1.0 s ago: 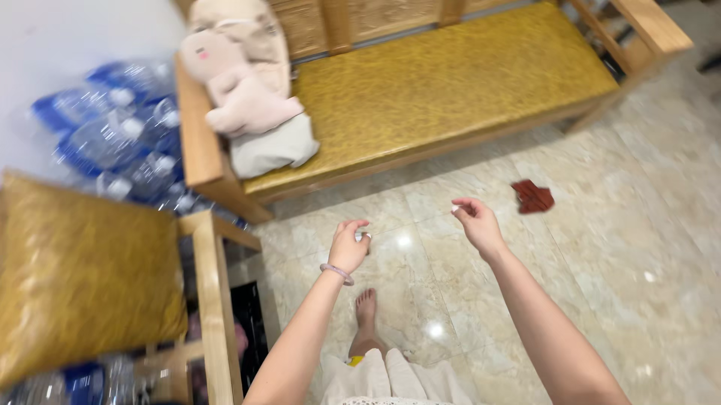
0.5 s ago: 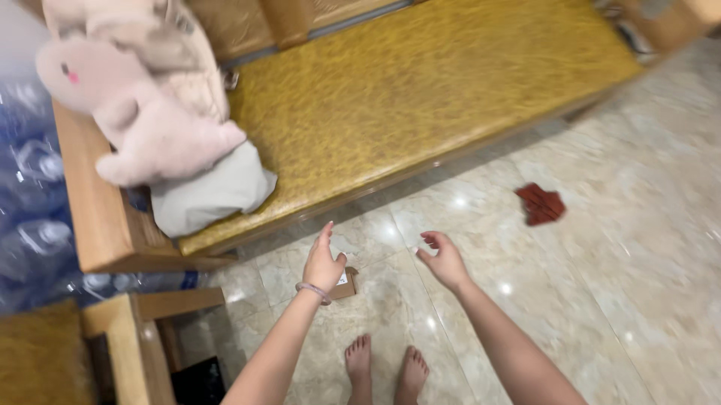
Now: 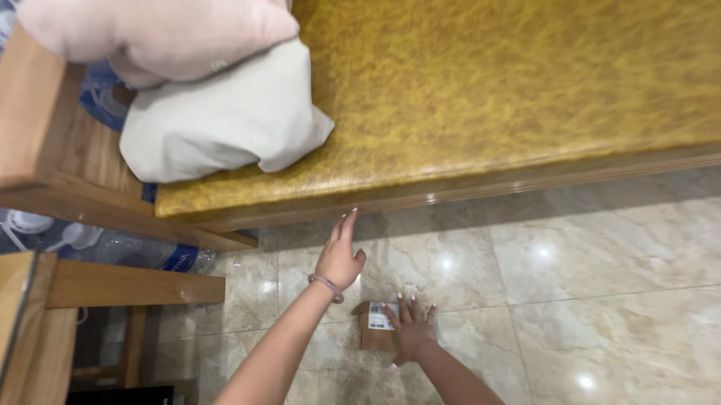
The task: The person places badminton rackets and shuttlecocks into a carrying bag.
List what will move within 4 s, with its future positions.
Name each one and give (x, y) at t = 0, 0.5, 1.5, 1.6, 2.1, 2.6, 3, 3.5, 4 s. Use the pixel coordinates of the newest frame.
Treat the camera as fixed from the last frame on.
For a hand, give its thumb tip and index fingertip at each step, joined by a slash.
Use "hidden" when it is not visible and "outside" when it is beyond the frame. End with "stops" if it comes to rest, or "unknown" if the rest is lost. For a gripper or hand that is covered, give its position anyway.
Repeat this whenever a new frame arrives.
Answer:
small cardboard box with white label: (383, 326) (436, 277) outside outside outside outside hidden hidden hidden
rust-red cloth: outside outside outside outside (701, 311) outside hidden hidden hidden
left hand: (360, 252)/(351, 208) (390, 254)/(384, 236) outside outside outside outside unknown
right hand: (398, 369)/(387, 305) (433, 306)/(463, 256) outside outside outside outside unknown

